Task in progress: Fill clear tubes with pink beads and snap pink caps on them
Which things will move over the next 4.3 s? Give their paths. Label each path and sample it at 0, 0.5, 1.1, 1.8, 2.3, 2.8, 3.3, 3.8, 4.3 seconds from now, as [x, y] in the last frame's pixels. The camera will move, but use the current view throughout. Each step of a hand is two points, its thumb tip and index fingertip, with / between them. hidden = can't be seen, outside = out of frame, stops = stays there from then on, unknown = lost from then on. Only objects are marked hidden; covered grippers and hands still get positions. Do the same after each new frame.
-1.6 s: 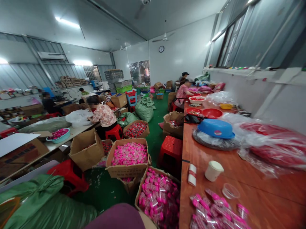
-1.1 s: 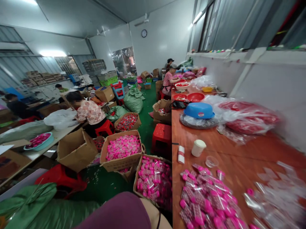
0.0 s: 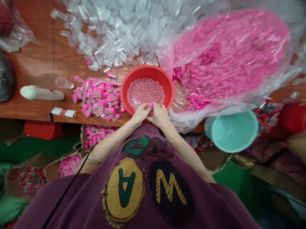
clear plastic tube for pink beads: [149, 109] [106, 96] hidden hidden hidden hidden hidden hidden hidden
pink plastic cap: [151, 105] [110, 97] hidden hidden hidden hidden hidden hidden hidden
clear plastic tube for pink beads: hidden [147, 107] [140, 100] [147, 100] [140, 97] [150, 97] [150, 95] [154, 100] [154, 102]
pink plastic cap: hidden hidden hidden hidden hidden [174, 83] [171, 87] [157, 96] [157, 98]
left hand: [154, 107]/[154, 108] [113, 94]/[108, 86] [142, 102]/[142, 99] [149, 104]/[149, 97] [141, 98]/[143, 100] [152, 100]/[152, 94] [152, 96]/[149, 93] [157, 99]/[158, 97] [160, 100]/[160, 99]
right hand: [146, 114]/[150, 103] [147, 108]/[146, 105] [142, 101]/[140, 101] [147, 102]/[146, 105] [169, 104]/[167, 105] [173, 83]/[171, 85] [172, 89]/[172, 87] [160, 95]/[155, 94] [160, 101]/[155, 97]

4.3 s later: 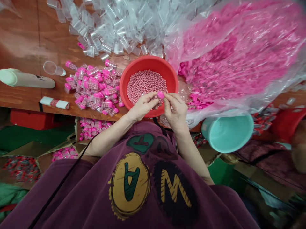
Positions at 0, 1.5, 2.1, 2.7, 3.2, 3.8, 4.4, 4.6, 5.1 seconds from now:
clear plastic tube for pink beads: [157, 100] [156, 102] [156, 103] [154, 101] [154, 101] [152, 102] [151, 102] [149, 104] [149, 102]
pink plastic cap: [161, 95] [161, 99] [160, 99] [157, 98] [157, 98] [156, 99] [156, 99] [155, 99] [154, 101]
left hand: [164, 98]/[163, 97] [164, 102]/[165, 99] [162, 102]/[164, 99] [160, 100]/[159, 98] [161, 100]/[159, 101] [159, 101]/[158, 100] [159, 101]/[158, 99] [155, 104]/[155, 98] [155, 104]/[152, 96]
right hand: [164, 99]/[159, 94] [165, 100]/[161, 99] [163, 101]/[160, 96] [160, 100]/[157, 96] [161, 100]/[156, 97] [160, 105]/[158, 96] [147, 108]/[155, 94] [149, 106]/[155, 94] [149, 108]/[152, 99]

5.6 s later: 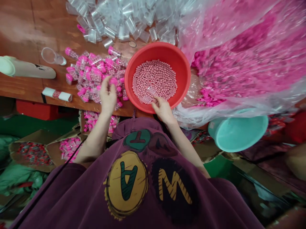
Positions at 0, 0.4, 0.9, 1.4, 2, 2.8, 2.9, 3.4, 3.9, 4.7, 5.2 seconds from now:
clear plastic tube for pink beads: [153, 94] [151, 91] [147, 86] [145, 86] [154, 91] [162, 85] [161, 85] [159, 91] [162, 93] [171, 85] [168, 89]
pink plastic cap: hidden hidden hidden hidden hidden hidden hidden hidden [189, 67] [175, 80] [172, 83]
left hand: [114, 83]/[113, 77] [136, 88]/[139, 85] [130, 90]/[132, 87] [144, 87]/[144, 81] [155, 90]/[158, 89] [159, 86]/[167, 77] [159, 87]/[166, 77] [162, 81]/[163, 83] [167, 86]/[165, 89] [178, 84]/[175, 79] [176, 85]/[173, 84]
right hand: [151, 102]/[151, 97] [155, 93]/[153, 88] [149, 87]/[144, 85] [139, 89]/[144, 82] [153, 98]/[154, 91] [168, 88]/[165, 85] [167, 88]/[164, 87] [191, 78]/[184, 78] [186, 66]/[184, 67] [182, 82]/[173, 76] [175, 87]/[169, 79]

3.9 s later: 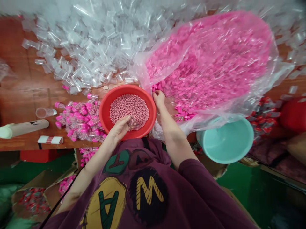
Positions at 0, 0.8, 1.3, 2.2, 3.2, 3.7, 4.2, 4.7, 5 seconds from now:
clear plastic tube for pink beads: [132, 121] [129, 118] [126, 123] [125, 122] [124, 126] [125, 125] [124, 126] [125, 125] [122, 125]
pink plastic cap: [156, 91] [131, 114] [127, 118] [128, 117] [126, 121] stops
left hand: [132, 116]/[133, 118] [131, 118]/[131, 113] [128, 120]/[129, 118] [128, 119]/[128, 119] [124, 123]/[127, 118] [125, 122]/[128, 119] [124, 122]/[128, 120] [126, 121]/[129, 119] [130, 129]/[131, 118]
right hand: [153, 91]/[153, 91] [133, 116]/[130, 110] [128, 122]/[126, 114] [128, 122]/[126, 114] [127, 125]/[125, 116] [129, 125]/[125, 116] [128, 126]/[124, 117] [128, 127]/[125, 118] [128, 124]/[126, 116]

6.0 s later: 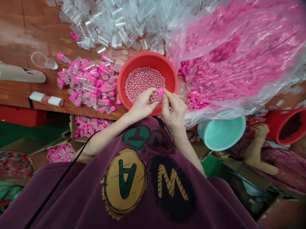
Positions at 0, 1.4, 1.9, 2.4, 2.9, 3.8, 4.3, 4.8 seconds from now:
clear plastic tube for pink beads: [154, 97] [153, 96] [150, 97] [149, 97] [148, 98] [148, 99] [148, 99] [147, 103]
pink plastic cap: [160, 92] [157, 91] [156, 93] [155, 94] [153, 95] [152, 94] [151, 95] [148, 97]
left hand: [160, 102]/[159, 97] [160, 95]/[158, 97] [160, 103]/[158, 93] [160, 102]/[158, 95] [159, 100]/[156, 95] [158, 97]/[156, 97] [155, 99]/[155, 96] [150, 100]/[150, 96]
right hand: [163, 97]/[158, 89] [162, 94]/[162, 92] [159, 97]/[156, 91] [159, 99]/[153, 93] [158, 101]/[151, 94] [144, 106]/[151, 88] [145, 104]/[150, 89] [149, 102]/[147, 95]

